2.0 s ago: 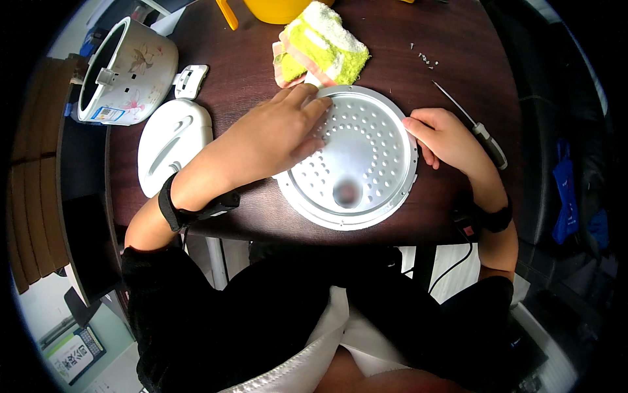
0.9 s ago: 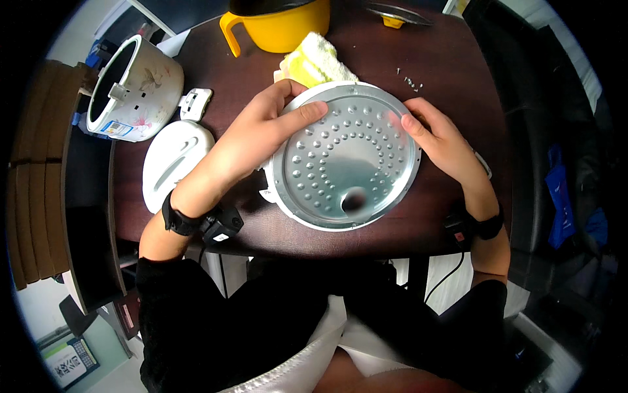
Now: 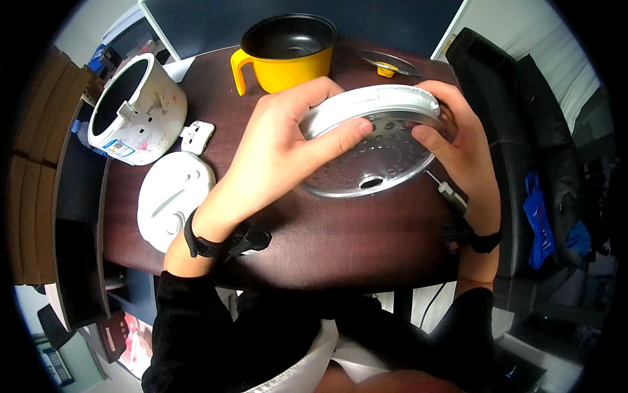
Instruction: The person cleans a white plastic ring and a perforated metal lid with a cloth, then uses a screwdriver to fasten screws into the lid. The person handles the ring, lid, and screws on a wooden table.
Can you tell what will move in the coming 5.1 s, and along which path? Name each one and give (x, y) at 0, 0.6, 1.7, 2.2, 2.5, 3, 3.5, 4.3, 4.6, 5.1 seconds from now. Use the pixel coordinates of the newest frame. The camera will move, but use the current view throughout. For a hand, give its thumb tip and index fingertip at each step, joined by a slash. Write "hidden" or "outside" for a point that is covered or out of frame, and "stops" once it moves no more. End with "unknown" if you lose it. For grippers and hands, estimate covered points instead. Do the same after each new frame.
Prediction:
perforated metal lid with white plastic ring: (371, 143) (355, 139) (355, 139) (354, 139) (353, 135) (351, 133) (350, 137) (347, 153) (349, 155) (346, 135)
left hand: (368, 133)/(350, 119) (357, 119)/(340, 105) (334, 88)/(348, 106) (353, 132)/(346, 109) (352, 127)/(343, 105) (351, 118)/(335, 105) (349, 115)/(333, 91) (345, 113)/(332, 83) (346, 107)/(331, 84) (324, 87)/(307, 69)
right hand: (410, 129)/(414, 90) (398, 122)/(412, 102) (393, 121)/(416, 106) (387, 124)/(412, 105) (390, 118)/(417, 95) (391, 115)/(405, 91) (388, 116)/(402, 96) (390, 119)/(405, 106) (404, 106)/(401, 101) (407, 107)/(402, 87)

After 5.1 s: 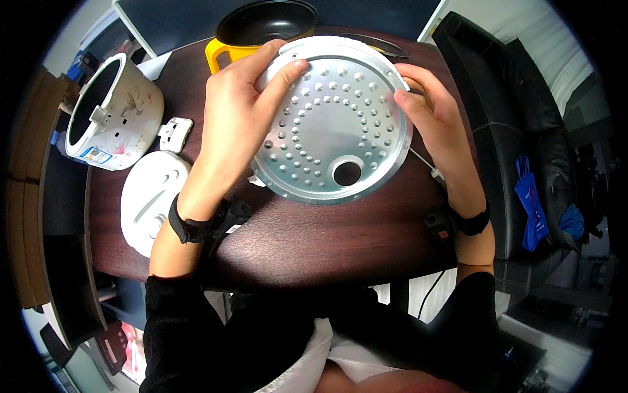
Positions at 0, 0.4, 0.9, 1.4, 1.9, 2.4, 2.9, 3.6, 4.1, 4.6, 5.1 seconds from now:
perforated metal lid with white plastic ring: (332, 122) (338, 123) (336, 132) (331, 130) (323, 151) (320, 175) (319, 177) (333, 179) (338, 182) stops
small silver screw: hidden hidden hidden hidden hidden hidden (393, 121) (349, 133) (348, 137) (351, 135) (355, 137)
left hand: (305, 71)/(285, 53) (312, 73)/(293, 60) (308, 84)/(287, 82) (314, 83)/(289, 73) (317, 104)/(295, 91) (320, 128)/(301, 116) (318, 129)/(298, 117) (342, 136)/(318, 116) (341, 143)/(328, 112) (338, 147)/(329, 112) (344, 148)/(332, 115)
right hand: (397, 89)/(391, 68) (399, 90)/(393, 69) (390, 96)/(386, 78) (387, 98)/(386, 83) (380, 122)/(378, 118) (403, 113)/(402, 110) (398, 118)/(399, 118) (351, 137)/(352, 127) (351, 140)/(355, 128) (354, 140)/(361, 128) (359, 148)/(369, 140)

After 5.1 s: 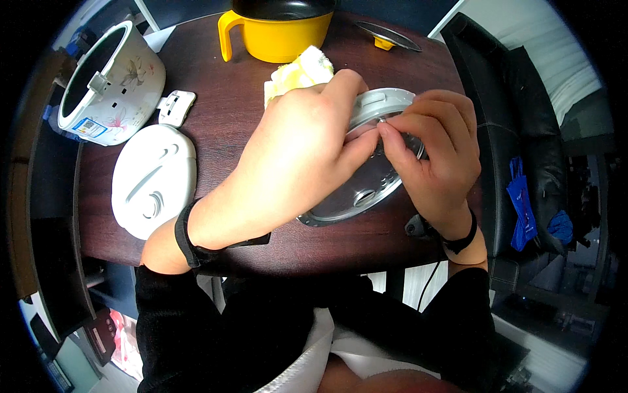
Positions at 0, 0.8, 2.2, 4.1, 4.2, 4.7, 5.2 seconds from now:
perforated metal lid with white plastic ring: (365, 167) (366, 172) (328, 157) (331, 181) (332, 182) (313, 184) (297, 175)
yellow-green and white cloth: (300, 73) (300, 73) (300, 73) (300, 73) (300, 73) (304, 97) (287, 124)
left hand: (370, 130)/(361, 96) (368, 130)/(359, 94) (306, 114)/(286, 107) (296, 146)/(300, 123) (296, 147)/(299, 124) (278, 153)/(276, 142) (267, 123)/(273, 114)
right hand: (382, 132)/(397, 124) (375, 126)/(392, 125) (421, 110)/(430, 116) (373, 118)/(378, 112) (368, 112)/(369, 102) (322, 91)/(306, 72) (308, 151)/(304, 121)

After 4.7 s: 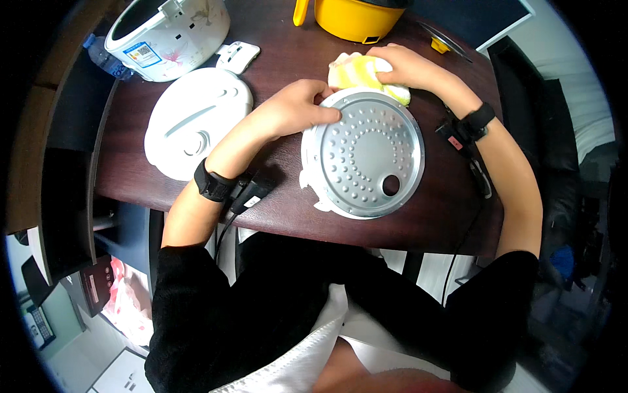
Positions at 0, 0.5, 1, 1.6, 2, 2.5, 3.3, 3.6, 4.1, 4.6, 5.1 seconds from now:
perforated metal lid with white plastic ring: (364, 153) (352, 142) (352, 129) (352, 126) (344, 130) (341, 123) stops
yellow-green and white cloth: (365, 75) (363, 89) (342, 155) (396, 98) (378, 110) (438, 144) (479, 114) (475, 107) stops
left hand: (339, 117)/(334, 108) (335, 88)/(337, 82) (333, 86)/(340, 89) (323, 78)/(332, 76) (316, 80)/(322, 81) (314, 76)/(319, 74) (308, 77)/(311, 75) stops
right hand: (379, 73)/(366, 54) (369, 120)/(370, 93) (357, 196)/(342, 171) (416, 126)/(408, 105) (397, 134)/(386, 115) (458, 144)/(445, 121) (476, 111)/(485, 92) (479, 116)/(473, 104) (470, 125)/(471, 115) (470, 119)/(469, 114) (464, 115)/(467, 111)

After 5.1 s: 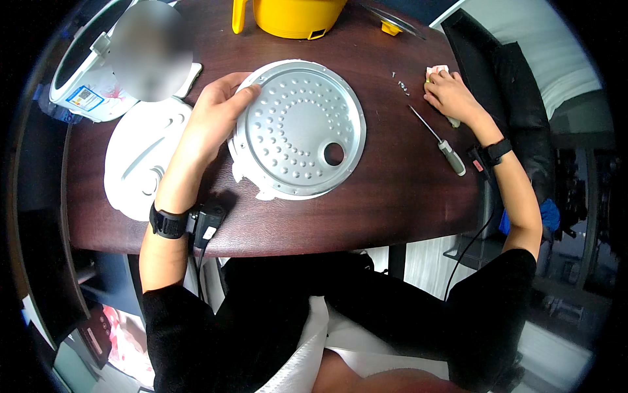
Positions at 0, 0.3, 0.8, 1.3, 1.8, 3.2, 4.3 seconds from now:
perforated metal lid with white plastic ring: (298, 129) (296, 128) (300, 124) (351, 134) (391, 138) (400, 123) (399, 101)
yellow-green and white cloth: (439, 83) (437, 83) (457, 88) stops
small silver screw: hidden hidden hidden (360, 69) (396, 87) (403, 83) (403, 78)
left hand: (257, 87)/(261, 82) (258, 86)/(263, 82) (267, 80)/(269, 70) (356, 82)/(343, 47) (383, 103)/(391, 60) (389, 95)/(394, 58) (388, 90)/(387, 54)
right hand: (428, 96)/(430, 92) (427, 92)/(429, 88) (380, 65)/(381, 66) (363, 81)/(372, 74) (401, 96)/(410, 89) (408, 89)/(414, 83) (404, 88)/(416, 82)

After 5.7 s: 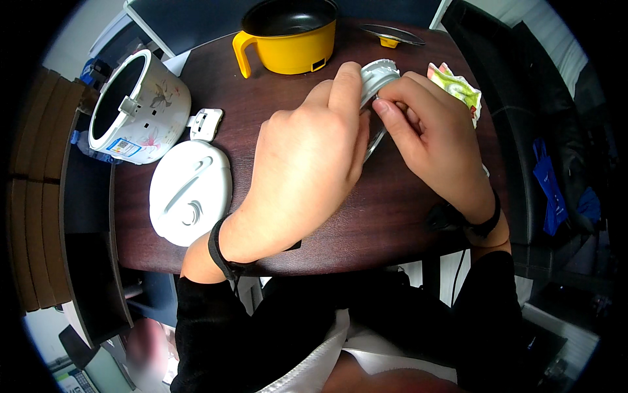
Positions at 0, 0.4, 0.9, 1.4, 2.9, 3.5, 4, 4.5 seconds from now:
perforated metal lid with white plastic ring: (374, 118) (376, 118) (375, 118) (374, 120) (378, 111) (378, 109) (382, 100) (382, 101)
left hand: (361, 116)/(353, 79) (362, 116)/(356, 75) (361, 117)/(355, 75) (361, 117)/(354, 75) (362, 122)/(357, 75) (362, 123)/(358, 78) (354, 128)/(364, 74) (356, 128)/(365, 75)
right hand: (377, 108)/(384, 101) (379, 109)/(382, 104) (381, 108)/(386, 100) (379, 109)/(386, 102) (379, 107)/(391, 110) (387, 111)/(395, 114) (388, 115)/(394, 113) (386, 118)/(397, 118)

